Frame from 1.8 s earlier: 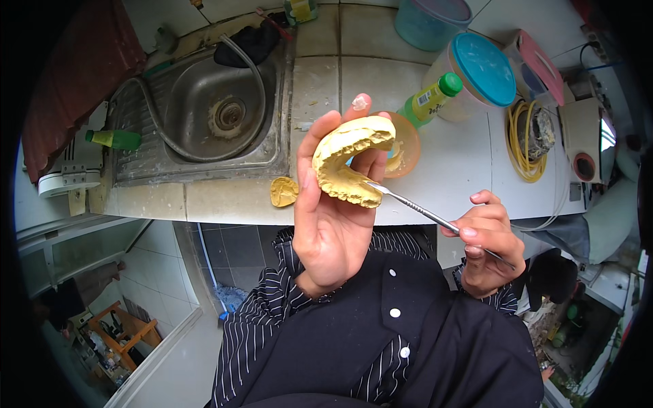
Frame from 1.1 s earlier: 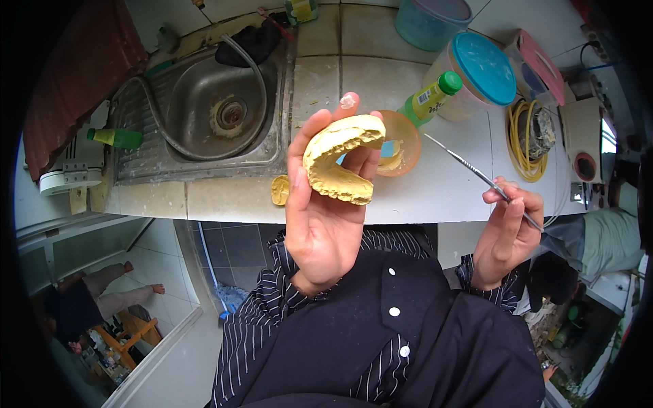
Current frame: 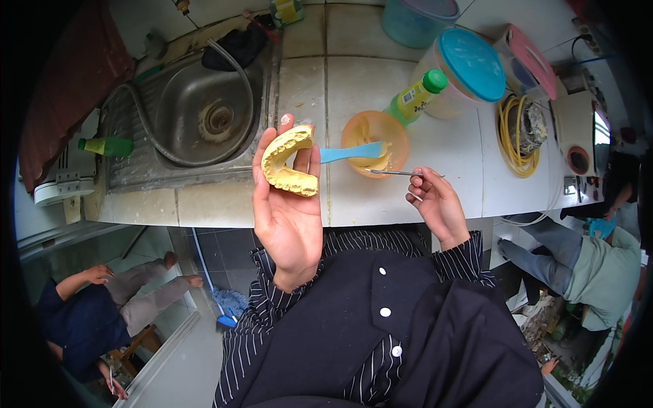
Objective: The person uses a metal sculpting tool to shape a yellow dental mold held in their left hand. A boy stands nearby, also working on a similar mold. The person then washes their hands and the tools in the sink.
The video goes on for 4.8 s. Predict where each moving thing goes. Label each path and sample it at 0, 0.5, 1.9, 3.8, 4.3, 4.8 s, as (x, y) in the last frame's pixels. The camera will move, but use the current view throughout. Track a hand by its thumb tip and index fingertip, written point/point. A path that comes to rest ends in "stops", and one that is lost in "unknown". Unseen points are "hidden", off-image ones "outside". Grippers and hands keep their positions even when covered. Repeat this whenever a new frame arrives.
yellow horseshoe-shaped dental mold: (280, 162) (336, 163) (340, 176) (353, 183) (348, 186) (343, 188)
metal sculpting tool: (406, 173) (438, 204) (446, 221) stops
left hand: (261, 172)/(271, 125) (309, 168)/(331, 114) (314, 181)/(337, 123) (326, 192)/(346, 126) unknown
right hand: (429, 169)/(419, 174) (463, 213)/(453, 205) (473, 237)/(470, 229) (479, 226)/(474, 220) stops

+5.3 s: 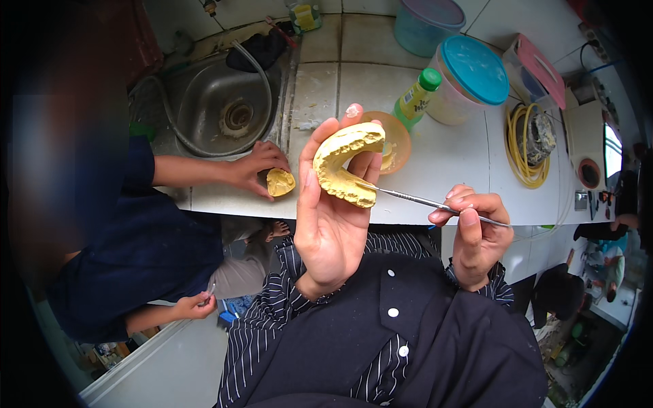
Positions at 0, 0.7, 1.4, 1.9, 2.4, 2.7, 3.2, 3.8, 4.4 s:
yellow horseshoe-shaped dental mold: (334, 163) (322, 169) (331, 163) (302, 170) (290, 184) (291, 181) (284, 173) (299, 171) (327, 192)
metal sculpting tool: (438, 205) (435, 208) (471, 169) (455, 158) (410, 169) (407, 168) (386, 170) (408, 161) (449, 163)
left hand: (311, 172)/(329, 114) (302, 182)/(314, 121) (309, 162)/(333, 119) (285, 176)/(298, 135) (272, 192)/(283, 154) (273, 185)/(287, 152) (265, 176)/(287, 146) (283, 179)/(295, 147) (301, 212)/(315, 167)
right hand: (467, 210)/(461, 206) (457, 215)/(452, 207) (509, 188)/(496, 176) (462, 159)/(459, 156) (404, 172)/(407, 171) (402, 168)/(402, 172) (385, 174)/(389, 173) (430, 165)/(423, 166) (480, 165)/(465, 165)

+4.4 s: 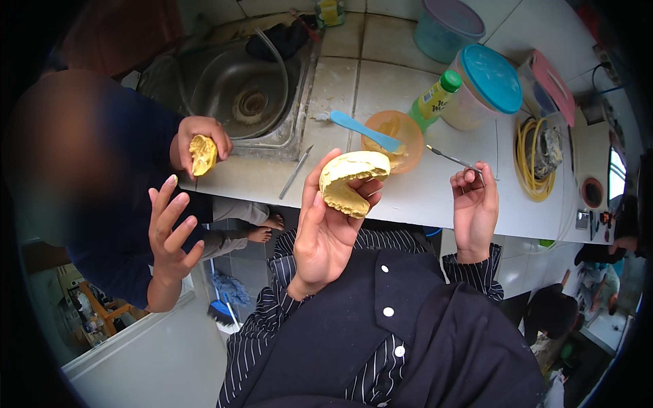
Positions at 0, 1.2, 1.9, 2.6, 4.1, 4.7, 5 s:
yellow horseshoe-shaped dental mold: (345, 177) (433, 198) (429, 207) (417, 203) stops
metal sculpting tool: (462, 163) (465, 151) (471, 144) (483, 200) stops
left hand: (318, 194)/(334, 152) (409, 205)/(417, 179) (420, 231)/(410, 190) (408, 231)/(396, 184) stops
right hand: (491, 168)/(477, 167) (505, 161)/(490, 156) (507, 165)/(487, 151) (507, 207)/(499, 201) stops

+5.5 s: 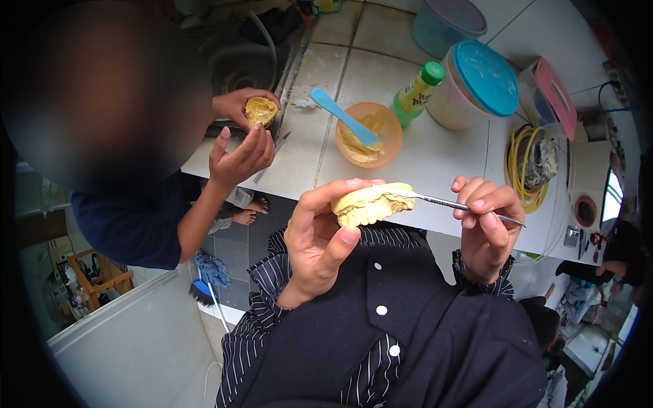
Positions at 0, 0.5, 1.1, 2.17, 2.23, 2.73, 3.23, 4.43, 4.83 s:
yellow horseshoe-shaped dental mold: (372, 203) (370, 205) (369, 200) (359, 201) (358, 202) (360, 205) (360, 205) (381, 196) (362, 179)
metal sculpting tool: (459, 206) (453, 208) (452, 204) (467, 176) (464, 177) (453, 178) (454, 179) (465, 169) (465, 165)
left hand: (358, 231)/(352, 179) (364, 234)/(351, 184) (364, 230)/(348, 178) (377, 211)/(358, 181) (377, 210)/(359, 182) (373, 206)/(360, 187) (372, 207)/(359, 188) (388, 220)/(374, 182) (340, 187)/(339, 161)
right hand: (483, 216)/(474, 209) (479, 216)/(469, 211) (481, 207)/(468, 205) (498, 187)/(482, 178) (495, 187)/(479, 179) (483, 186)/(467, 179) (483, 188)/(468, 180) (499, 185)/(483, 175) unknown

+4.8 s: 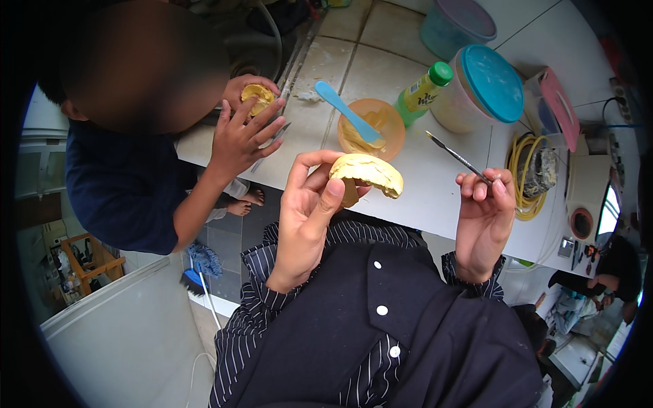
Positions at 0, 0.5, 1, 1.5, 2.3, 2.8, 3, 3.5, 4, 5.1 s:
yellow horseshoe-shaped dental mold: (363, 174) (366, 172) (370, 173) (353, 166) (349, 177) (368, 205) (369, 215) (382, 234) (391, 226) (358, 186)
metal sculpting tool: (468, 168) (469, 162) (469, 171) (468, 170) (473, 166) (409, 171) (404, 176) (412, 199) (435, 191) (449, 153)
left hand: (341, 181)/(341, 155) (334, 178)/(334, 147) (337, 180)/(337, 148) (328, 164)/(351, 151) (332, 195)/(338, 155) (367, 221)/(365, 185) (361, 224)/(367, 198) (377, 238)/(386, 219) (382, 228)/(391, 209) (330, 178)/(369, 141)

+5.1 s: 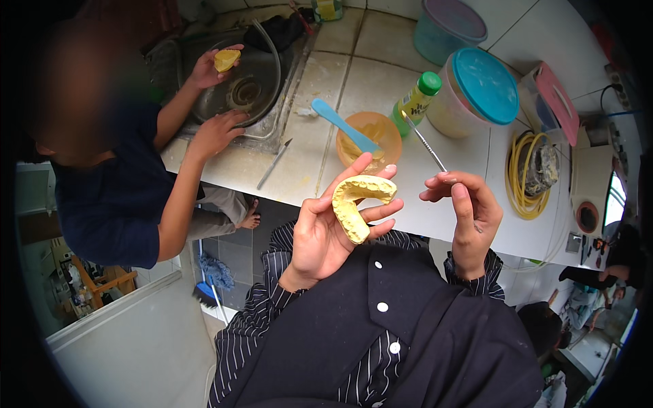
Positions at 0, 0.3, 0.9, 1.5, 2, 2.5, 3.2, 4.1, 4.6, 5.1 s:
yellow horseshoe-shaped dental mold: (354, 200) (356, 201) (348, 199) (329, 198) (338, 204) (348, 205) (358, 199) (369, 209) (329, 199) (319, 175)
metal sculpting tool: (440, 163) (445, 165) (448, 174) (440, 182) (462, 166) (474, 163) (484, 166) (465, 198) (429, 161) (391, 175)
left hand: (327, 194)/(363, 156) (329, 195)/(366, 156) (315, 189)/(370, 173) (306, 194)/(341, 169) (305, 196)/(354, 173) (312, 195)/(368, 165) (305, 197)/(375, 175) (321, 200)/(381, 184) (297, 190)/(341, 187) (294, 164)/(326, 164)
right hand: (457, 187)/(442, 177) (463, 189)/(448, 177) (465, 197)/(451, 187) (457, 203)/(443, 191) (479, 195)/(477, 166) (490, 197)/(484, 172) (498, 204)/(494, 171) (486, 202)/(482, 196) (429, 163)/(426, 160) (379, 171)/(389, 174)

